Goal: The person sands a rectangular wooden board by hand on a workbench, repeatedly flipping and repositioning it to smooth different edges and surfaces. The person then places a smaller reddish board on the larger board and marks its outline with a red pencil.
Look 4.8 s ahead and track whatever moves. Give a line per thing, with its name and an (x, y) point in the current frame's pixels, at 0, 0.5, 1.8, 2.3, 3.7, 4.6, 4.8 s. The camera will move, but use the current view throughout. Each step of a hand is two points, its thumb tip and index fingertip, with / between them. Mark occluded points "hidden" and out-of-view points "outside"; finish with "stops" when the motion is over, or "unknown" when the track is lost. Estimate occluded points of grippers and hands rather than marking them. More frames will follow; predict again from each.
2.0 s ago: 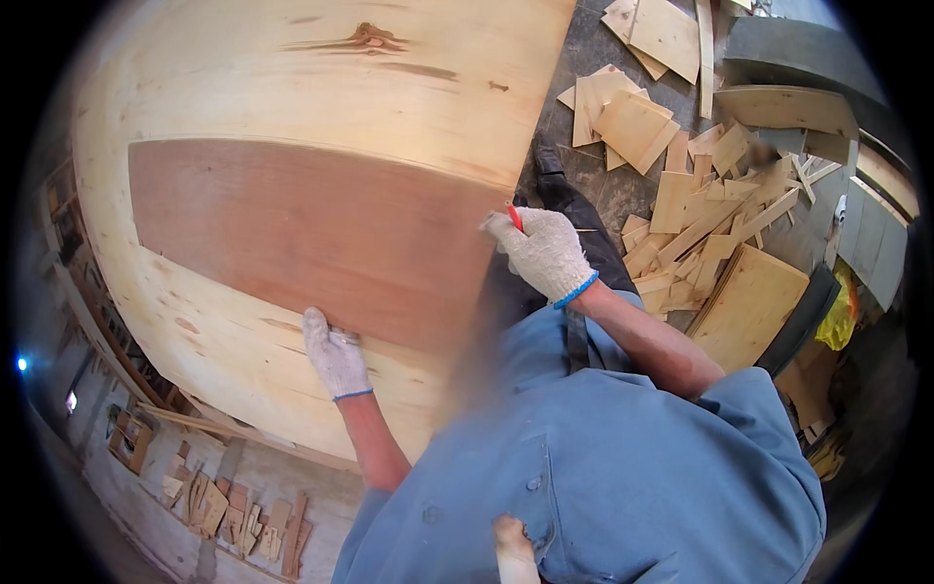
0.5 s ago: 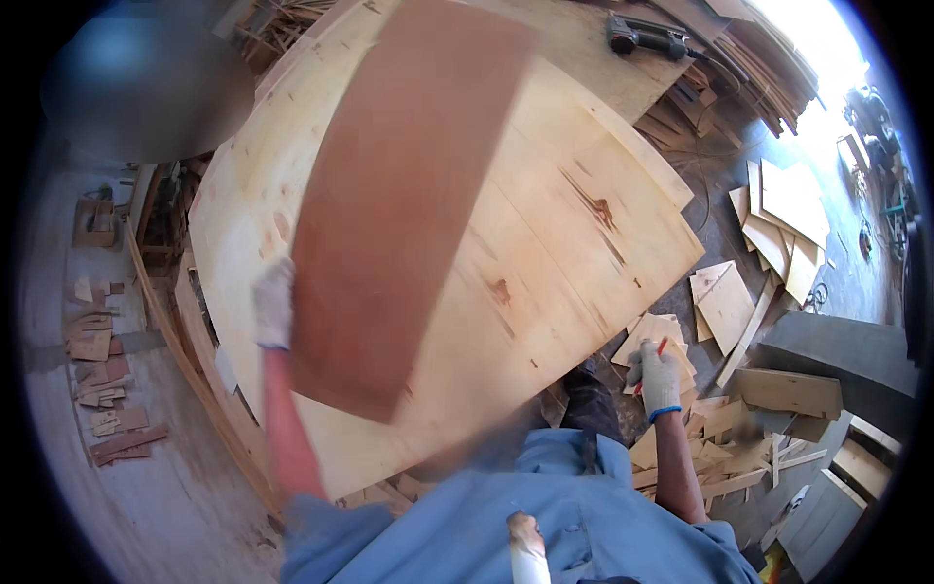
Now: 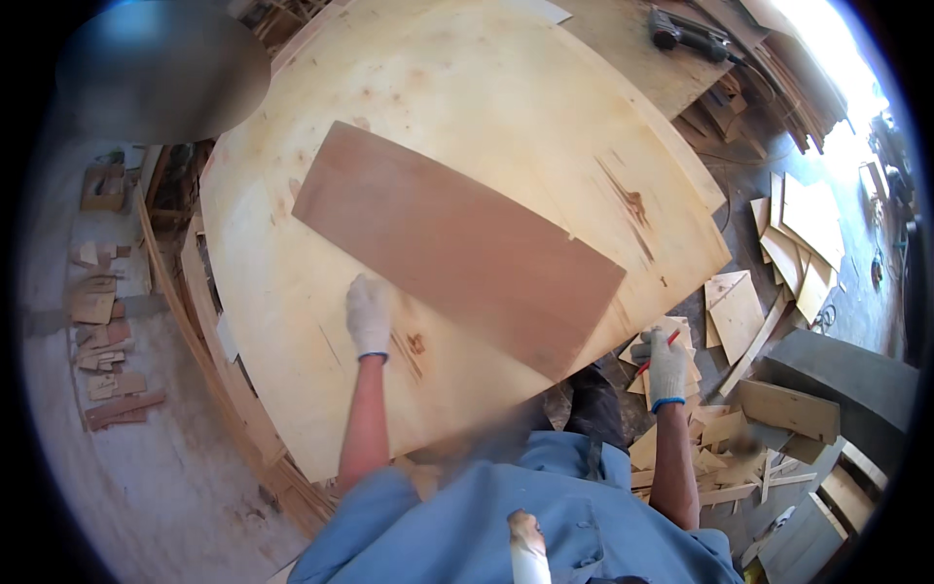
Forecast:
reddish-brown plywood board: (452, 248) (448, 226) (469, 251) (473, 252) (466, 212) (480, 250) (501, 260)
red pencil: (664, 346) (610, 292) (599, 368) (601, 364) (615, 382) (607, 363) (608, 353)
left hand: (371, 286)/(355, 275) (396, 234)/(372, 221) (325, 112)/(322, 105) (326, 112)/(322, 106) (344, 120)/(343, 120) (347, 127)/(347, 131) (423, 206)/(420, 192)
right hand: (655, 330)/(645, 342) (607, 289)/(615, 276) (592, 359)/(590, 367) (598, 357)/(596, 366) (611, 371)/(603, 380) (602, 354)/(599, 367) (602, 345)/(597, 359)

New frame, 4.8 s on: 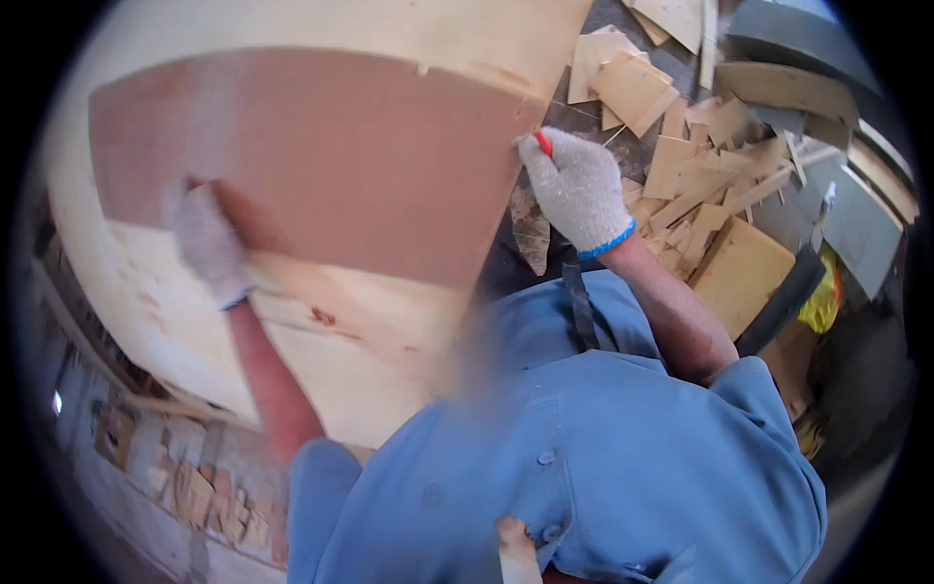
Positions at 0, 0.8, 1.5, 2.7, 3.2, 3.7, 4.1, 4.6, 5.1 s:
reddish-brown plywood board: (299, 158) (291, 166) (285, 153) (288, 147) (300, 147) (304, 154) (279, 157) (302, 157) (295, 157)
red pencil: (543, 143) (528, 131) (513, 207) (510, 209) (514, 169) (512, 179) (545, 198) (512, 192) (499, 185)
left hand: (199, 194)/(191, 182) (293, 266)/(260, 255) (106, 205)/(104, 210) (98, 201)/(103, 198) (100, 199)/(102, 198) (106, 207)/(115, 203) (104, 210)/(107, 205) (103, 209)/(114, 204) (98, 207)/(103, 207)
right hand: (523, 141)/(533, 158) (516, 140)/(529, 147) (501, 192)/(519, 155) (491, 191)/(507, 161) (490, 162)/(523, 140) (489, 163)/(519, 129) (531, 178)/(552, 139) (496, 178)/(527, 140) (485, 181)/(532, 134)

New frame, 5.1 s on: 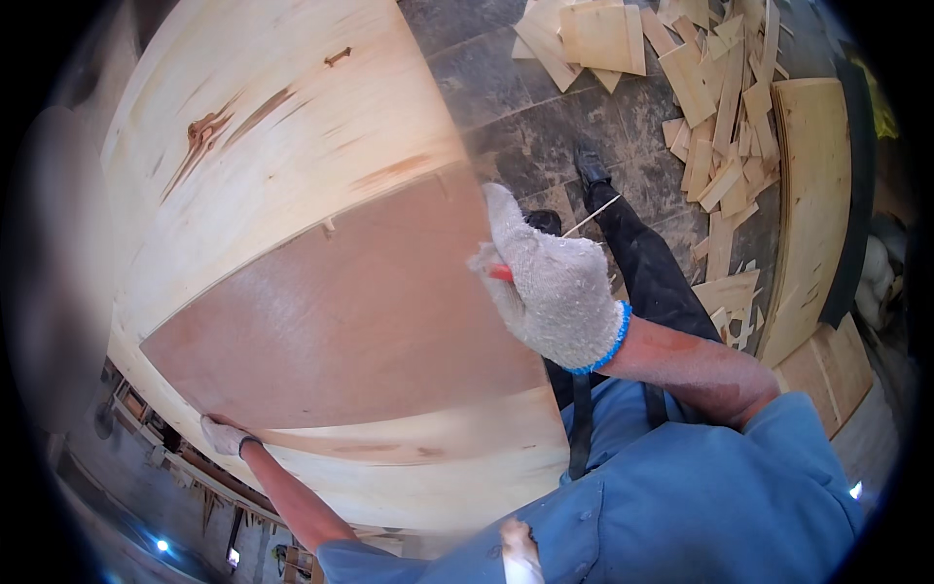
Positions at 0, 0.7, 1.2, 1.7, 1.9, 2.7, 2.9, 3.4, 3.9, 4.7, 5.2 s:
reddish-brown plywood board: (336, 321) (331, 345) (309, 362) (275, 361) (268, 372) (226, 375) (230, 373) (228, 374) (288, 338) (345, 308) (312, 337)
red pencil: (499, 272) (492, 219) (493, 209) (412, 225) (385, 239) (123, 323) (131, 335) (148, 310) (193, 256) (553, 79) (307, 146)
left hand: (203, 417)/(209, 415) (343, 394)/(313, 385) (535, 339)/(457, 366) (547, 344)/(475, 354) (538, 367)/(467, 367) (229, 318)/(216, 341) (232, 318)/(218, 336) (226, 320)/(210, 345) (224, 313)/(206, 340) (212, 331)/(206, 353) (201, 346)/(197, 359)
right hand: (484, 274)/(494, 191) (471, 239)/(485, 169) (481, 230)/(488, 190) (353, 228)/(382, 239) (317, 231)/(376, 245) (119, 337)/(134, 330) (125, 346)/(139, 337) (136, 350)/(142, 343) (200, 294)/(209, 278) (518, 135)/(509, 139) (302, 178)/(318, 182)

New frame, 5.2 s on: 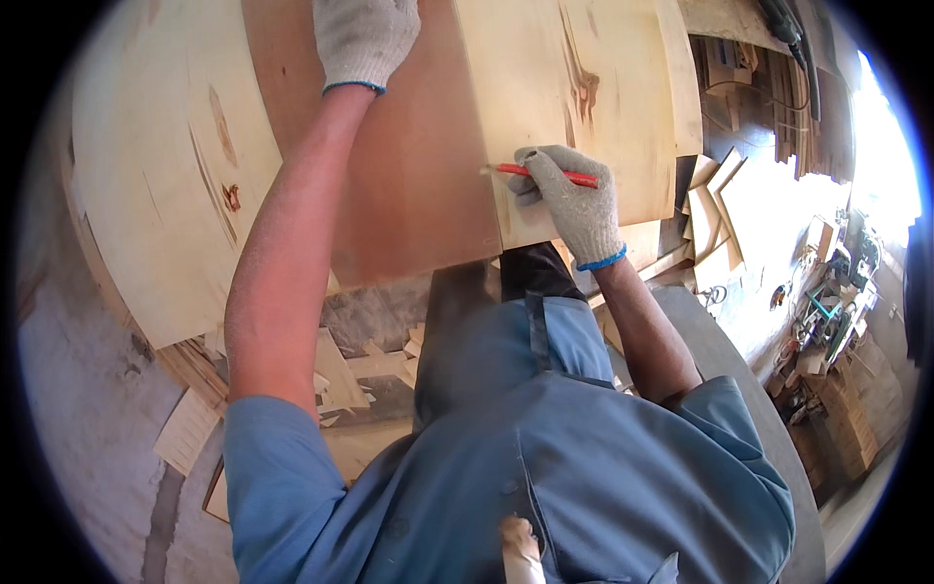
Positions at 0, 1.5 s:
red pencil: (543, 174) (589, 158)
right hand: (527, 166)/(515, 161) (571, 140)/(551, 127)

